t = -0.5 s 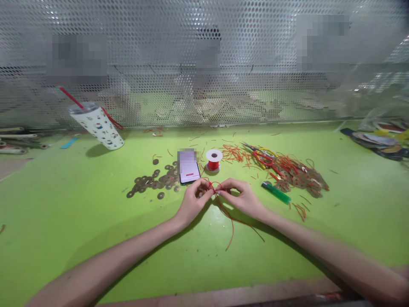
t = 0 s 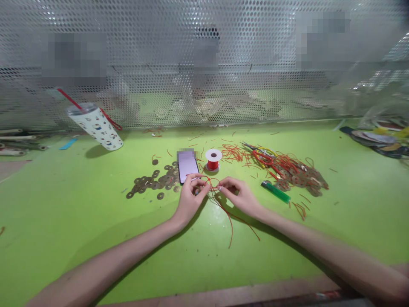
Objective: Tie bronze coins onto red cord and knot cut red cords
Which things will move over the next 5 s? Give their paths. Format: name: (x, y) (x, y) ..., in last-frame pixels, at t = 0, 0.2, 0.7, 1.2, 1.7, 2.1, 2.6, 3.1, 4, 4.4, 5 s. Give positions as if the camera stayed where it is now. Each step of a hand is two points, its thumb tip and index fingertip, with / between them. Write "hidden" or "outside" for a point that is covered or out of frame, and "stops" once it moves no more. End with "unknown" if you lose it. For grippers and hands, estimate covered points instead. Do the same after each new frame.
knotted red cord: (211, 185) (212, 185) (213, 187) (216, 187) (220, 181) (224, 178) (219, 181) (219, 180) (216, 186) (215, 186) (213, 181)
left hand: (211, 185)/(204, 178) (212, 186)/(205, 179) (214, 189)/(208, 180) (215, 191)/(214, 188) (201, 180)/(201, 187) (199, 176)/(199, 176) (218, 191)/(214, 183) (210, 180)/(208, 181) (222, 195)/(218, 195) (221, 193)/(215, 195) (212, 182)/(213, 186)
right hand: (219, 188)/(218, 190) (220, 186)/(223, 192) (216, 190)/(218, 194) (217, 190)/(217, 194) (221, 184)/(221, 187) (224, 180)/(225, 184) (220, 187)/(219, 188) (219, 185)/(218, 187) (217, 190)/(217, 193) (223, 179)/(224, 182) (224, 179)/(224, 181)

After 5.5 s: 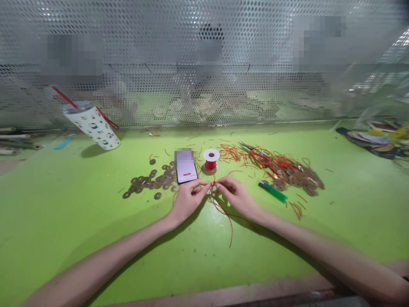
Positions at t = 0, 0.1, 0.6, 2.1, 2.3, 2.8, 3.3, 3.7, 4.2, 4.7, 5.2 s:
left hand: (212, 186)/(211, 190) (212, 187)/(211, 191) (216, 190)/(211, 194) (210, 184)/(211, 187) (207, 182)/(208, 187) (210, 189)/(212, 192) (210, 187)/(212, 190) (209, 185)/(211, 187) (210, 186)/(211, 188) (210, 188)/(209, 176) (211, 188)/(213, 190)

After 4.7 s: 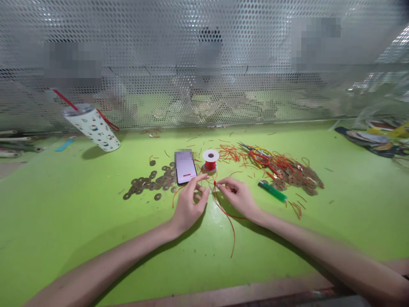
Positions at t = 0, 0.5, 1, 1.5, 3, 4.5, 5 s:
left hand: (210, 189)/(208, 177) (211, 188)/(212, 190) (213, 189)/(213, 192) (212, 188)/(212, 190) (217, 189)/(211, 192) (212, 184)/(206, 187) (213, 187)/(208, 190)
right hand: (218, 186)/(216, 188) (215, 188)/(215, 191) (218, 188)/(217, 193) (217, 187)/(217, 193) (215, 189)/(216, 192) (217, 203)/(215, 202) (213, 191)/(210, 194)

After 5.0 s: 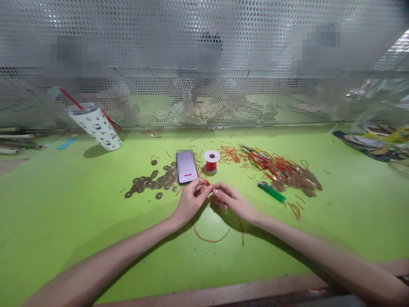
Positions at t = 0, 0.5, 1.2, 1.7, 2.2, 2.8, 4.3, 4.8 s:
knotted red cord: (210, 187) (214, 184) (221, 180) (222, 180) (212, 186) stops
left hand: (213, 187)/(209, 190) (211, 185)/(211, 183) (228, 226)/(234, 223) (222, 219)/(226, 222) (216, 188)/(212, 187) (217, 189)/(213, 192) stops
right hand: (213, 191)/(210, 194) (215, 188)/(215, 193) (221, 178)/(220, 184) (222, 177)/(220, 182) (214, 189)/(215, 195) (217, 188)/(218, 182) (230, 179)/(230, 180) (221, 191)/(217, 187)

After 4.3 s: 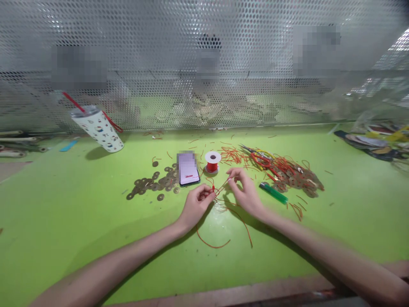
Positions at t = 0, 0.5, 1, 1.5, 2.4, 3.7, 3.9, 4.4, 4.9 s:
left hand: (217, 193)/(213, 197) (218, 192)/(215, 195) (221, 197)/(216, 198) (221, 195)/(217, 196) (213, 188)/(213, 188) (218, 195)/(214, 197) (215, 191)/(214, 192) stops
right hand: (231, 180)/(231, 181) (223, 192)/(219, 188) (224, 186)/(221, 184) (220, 190)/(218, 188) (218, 190)/(215, 188) (219, 187)/(220, 190) (219, 185)/(220, 189) stops

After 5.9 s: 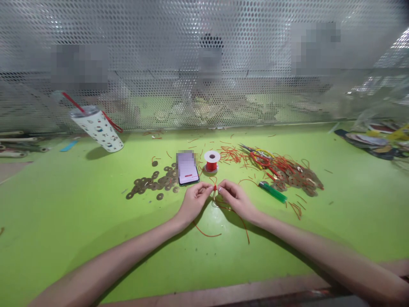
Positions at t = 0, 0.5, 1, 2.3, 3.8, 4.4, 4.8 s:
knotted red cord: (215, 188) (215, 187) (215, 189) (220, 184) (208, 184) stops
left hand: (216, 187)/(215, 192) (215, 187)/(212, 192) (214, 186)/(212, 190) (223, 208)/(222, 209) (213, 186)/(211, 186) (213, 187)/(212, 187) (210, 185)/(211, 189)
right hand: (218, 188)/(219, 195) (217, 187)/(216, 192) (217, 187)/(217, 193) (219, 180)/(220, 185) (218, 187)/(217, 186) (216, 191)/(213, 191) (218, 193)/(216, 193)

